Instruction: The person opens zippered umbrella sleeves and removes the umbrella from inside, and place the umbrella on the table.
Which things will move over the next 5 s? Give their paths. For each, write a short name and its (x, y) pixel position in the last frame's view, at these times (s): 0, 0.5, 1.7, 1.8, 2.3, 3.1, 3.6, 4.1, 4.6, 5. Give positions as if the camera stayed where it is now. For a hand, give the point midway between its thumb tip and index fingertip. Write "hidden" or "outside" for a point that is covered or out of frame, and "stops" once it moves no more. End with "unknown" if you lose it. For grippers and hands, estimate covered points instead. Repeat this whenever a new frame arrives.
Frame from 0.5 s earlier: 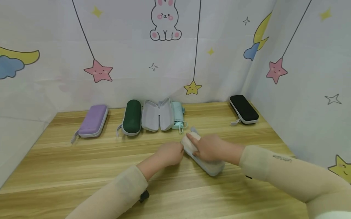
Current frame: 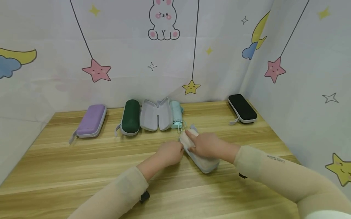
cream zippered umbrella case: (199, 152) (198, 152) (194, 145) (194, 144) (193, 142) stops
left hand: (178, 152) (177, 151) (178, 156) (178, 159) (184, 165) (185, 164) (178, 144) (179, 135) stops
right hand: (184, 139) (190, 151) (192, 152) (191, 150) (189, 148) (189, 151) (187, 160) (189, 163) (188, 164) (193, 165)

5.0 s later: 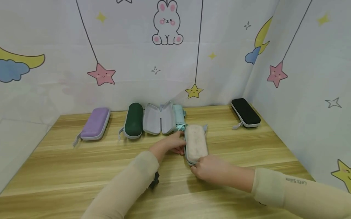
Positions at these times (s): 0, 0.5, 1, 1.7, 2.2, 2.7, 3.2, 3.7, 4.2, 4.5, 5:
right hand: (196, 169) (198, 169) (204, 169) (212, 159) (210, 149) (208, 141) (206, 136) (198, 136) (184, 155) (185, 158) (192, 153)

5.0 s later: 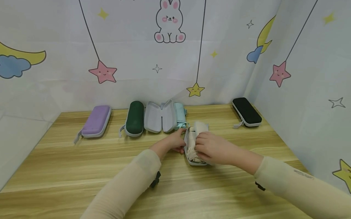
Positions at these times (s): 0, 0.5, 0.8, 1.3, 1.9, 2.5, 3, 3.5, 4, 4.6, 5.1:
cream zippered umbrella case: (198, 143) (203, 144) (204, 145) (206, 143) (208, 142) (210, 142) (202, 147) (204, 141) (203, 141) (206, 141) (207, 141)
folded beige umbrella: (192, 146) (192, 146) (196, 146) (195, 145) (195, 144) (196, 142) (203, 133) (222, 120) (226, 135) (226, 140) (226, 139)
left hand: (183, 136) (183, 136) (182, 136) (184, 141) (192, 150) (190, 145) (187, 140) (184, 138) (184, 135) (186, 137) (195, 151)
right hand: (193, 152) (199, 148) (196, 145) (190, 144) (193, 147) (196, 144) (203, 135) (222, 123) (222, 133) (221, 138) (224, 148)

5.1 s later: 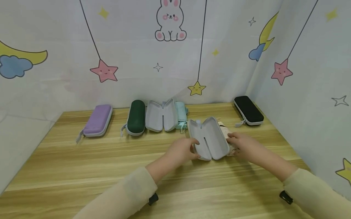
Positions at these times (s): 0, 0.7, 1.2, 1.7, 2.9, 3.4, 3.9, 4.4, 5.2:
cream zippered umbrella case: (208, 140) (208, 128) (208, 118) (207, 113) stops
folded beige umbrella: (228, 138) (226, 131) (223, 121) (221, 115) (225, 116) stops
black zippered umbrella case: (248, 109) (248, 109) (248, 109) (248, 109) (248, 109) (249, 112) (251, 119) (248, 125) (240, 133)
left hand: (196, 150) (198, 140) (200, 127) (200, 121) (203, 129) (208, 138) (208, 144) (204, 149) (207, 153)
right hand: (226, 146) (223, 138) (221, 128) (219, 122) (240, 116) (243, 120) (243, 128) (238, 136) (224, 144)

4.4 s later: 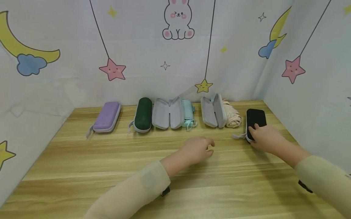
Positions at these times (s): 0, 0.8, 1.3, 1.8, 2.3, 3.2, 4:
black zippered umbrella case: (256, 125) (247, 133) (239, 140) (236, 142) (234, 144) (201, 150) (187, 150)
left hand: (210, 148) (213, 152) (214, 152) (210, 154) (208, 152) (175, 149) (160, 145)
right hand: (245, 135) (231, 143) (222, 150) (220, 155) (219, 156) (216, 142) (197, 141)

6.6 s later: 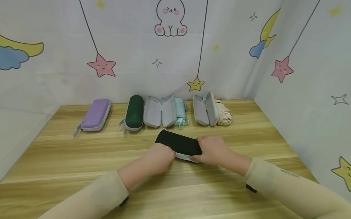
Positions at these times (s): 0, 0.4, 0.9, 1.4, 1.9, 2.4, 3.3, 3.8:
black zippered umbrella case: (180, 145) (182, 146) (186, 148) (188, 148) (188, 146) (186, 142) stops
left hand: (164, 158) (167, 156) (168, 153) (168, 149) (168, 149) (166, 160) (176, 166) (171, 145)
right hand: (192, 150) (195, 154) (201, 160) (189, 155) (186, 155) (183, 151) (182, 150) (178, 156)

